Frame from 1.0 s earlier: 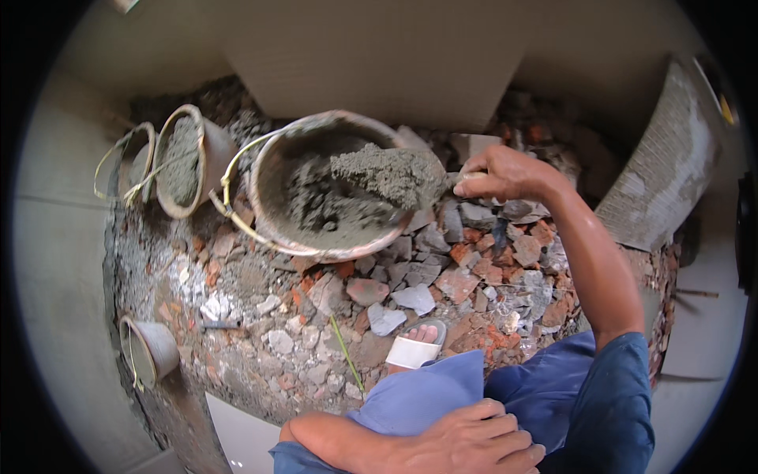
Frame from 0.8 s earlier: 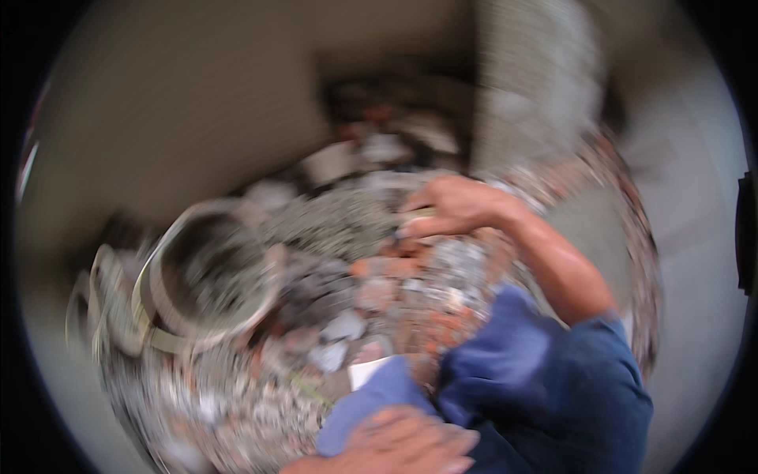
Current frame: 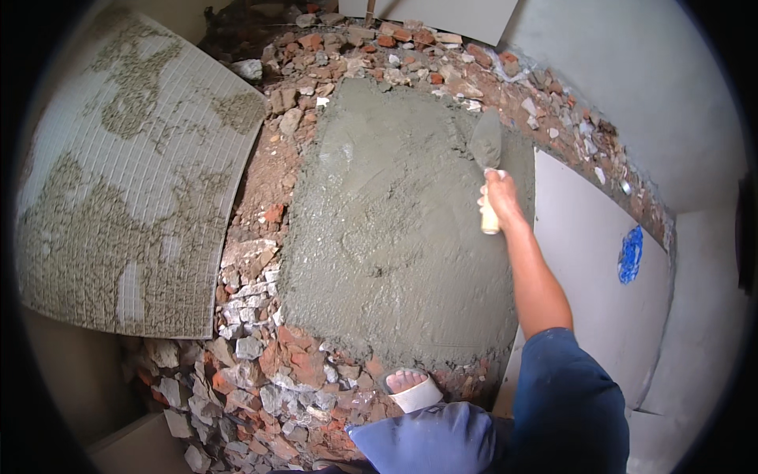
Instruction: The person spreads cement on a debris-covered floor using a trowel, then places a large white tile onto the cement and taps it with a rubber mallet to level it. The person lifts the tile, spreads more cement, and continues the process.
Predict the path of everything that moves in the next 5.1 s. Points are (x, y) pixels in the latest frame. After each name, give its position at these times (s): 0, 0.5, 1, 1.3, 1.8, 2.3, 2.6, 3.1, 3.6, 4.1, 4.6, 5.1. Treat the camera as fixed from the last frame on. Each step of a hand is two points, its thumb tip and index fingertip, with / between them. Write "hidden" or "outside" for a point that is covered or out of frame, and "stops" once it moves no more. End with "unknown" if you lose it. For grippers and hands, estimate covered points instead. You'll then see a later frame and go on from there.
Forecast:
metal trowel with wooden handle: (488, 156) (382, 127) (497, 161) (512, 161) (454, 183) (471, 207) (387, 302) (498, 301) (420, 367) outside outside outside
left hand: outside (235, 469)/(242, 468) (232, 460)/(238, 459) (230, 456)/(236, 456) (234, 471)/(241, 469) outside outside outside outside outside unknown
right hand: (485, 171)/(485, 174) (390, 139)/(393, 143) (497, 176)/(502, 177) (514, 173)/(521, 174) (456, 179)/(462, 186) (478, 218)/(483, 223) (413, 310)/(425, 302) (507, 311)/(511, 310) (468, 411)/(485, 386) outside outside outside

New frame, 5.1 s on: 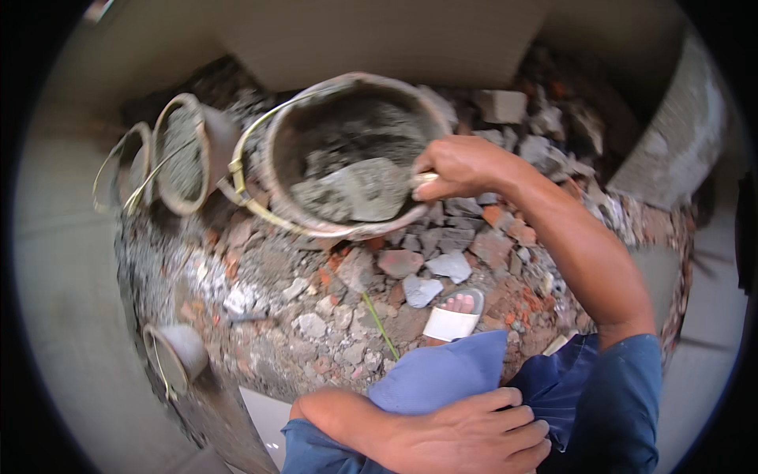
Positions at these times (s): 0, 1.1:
metal trowel with wooden handle: (391, 186) (608, 327)
left hand: (515, 473)/(532, 452) (599, 382)/(599, 364)
right hand: (424, 198)/(431, 184) (599, 347)/(598, 350)

